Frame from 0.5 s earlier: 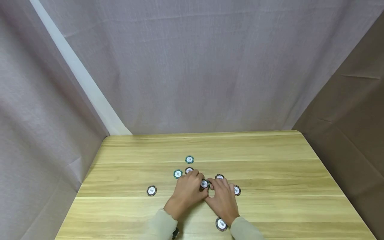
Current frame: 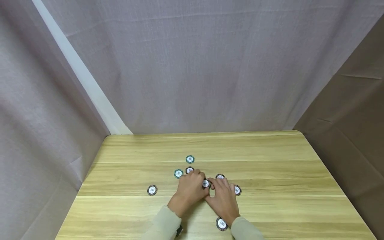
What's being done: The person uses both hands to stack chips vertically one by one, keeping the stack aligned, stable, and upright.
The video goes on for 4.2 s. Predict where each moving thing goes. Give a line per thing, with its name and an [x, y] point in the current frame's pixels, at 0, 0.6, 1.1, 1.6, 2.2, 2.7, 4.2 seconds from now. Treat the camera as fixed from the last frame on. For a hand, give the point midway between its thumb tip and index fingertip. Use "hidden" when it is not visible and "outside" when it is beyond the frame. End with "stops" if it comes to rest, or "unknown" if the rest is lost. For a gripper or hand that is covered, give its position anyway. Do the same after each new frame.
left hand: [211, 184] [211, 185] [212, 184] [200, 178] [181, 201] [180, 211] [178, 212]

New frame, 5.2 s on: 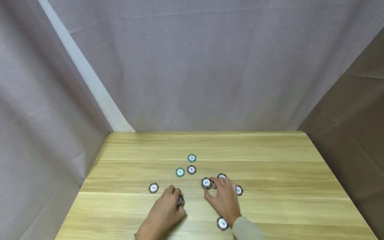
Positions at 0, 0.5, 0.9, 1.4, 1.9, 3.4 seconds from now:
dark poker chip: [180, 201] [185, 193] [192, 186] [204, 181] stops
left hand: [186, 202] [192, 193] [200, 183] [210, 178] [212, 180] [209, 181]

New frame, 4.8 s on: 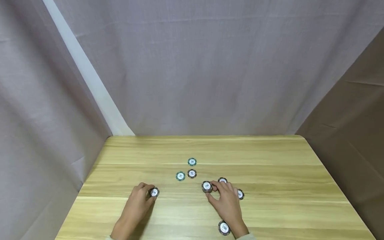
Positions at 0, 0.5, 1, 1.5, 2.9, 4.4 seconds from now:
dark poker chip: [154, 192] [157, 193] [159, 196] [171, 190] [206, 185] [207, 185]
left hand: [162, 193] [165, 194] [166, 196] [180, 191] [212, 184] [189, 177]

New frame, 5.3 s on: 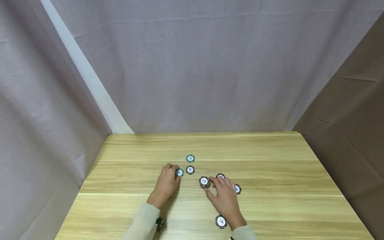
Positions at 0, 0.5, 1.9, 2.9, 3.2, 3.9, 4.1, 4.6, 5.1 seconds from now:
green poker chip: [179, 173] [179, 175] [184, 180] [196, 179] [200, 179] [203, 180] stops
left hand: [186, 173] [183, 177] [188, 182] [202, 177] [205, 179] [209, 179] stops

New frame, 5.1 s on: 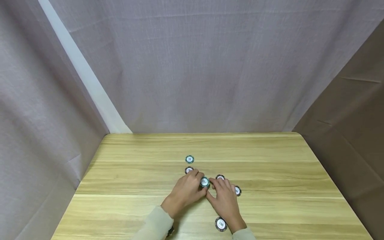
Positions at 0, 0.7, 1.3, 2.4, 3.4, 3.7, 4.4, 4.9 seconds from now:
dark poker chip: [189, 171] [189, 171] [189, 170] [189, 171] [189, 176] [188, 177] [199, 177] [203, 181]
left hand: [210, 181] [201, 175] [196, 172] [196, 171] [194, 178] [194, 179] [205, 178] [209, 181]

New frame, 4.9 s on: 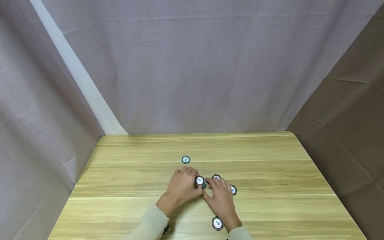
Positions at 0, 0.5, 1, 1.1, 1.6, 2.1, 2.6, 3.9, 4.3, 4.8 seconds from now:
green poker chip: [186, 159] [186, 159] [186, 159] [186, 159] [186, 159] [187, 160] [186, 159] [186, 165] [186, 166] [187, 170]
left hand: [205, 181] [207, 180] [207, 180] [207, 179] [199, 169] [192, 160] [193, 159] [191, 166] [192, 167] [194, 170]

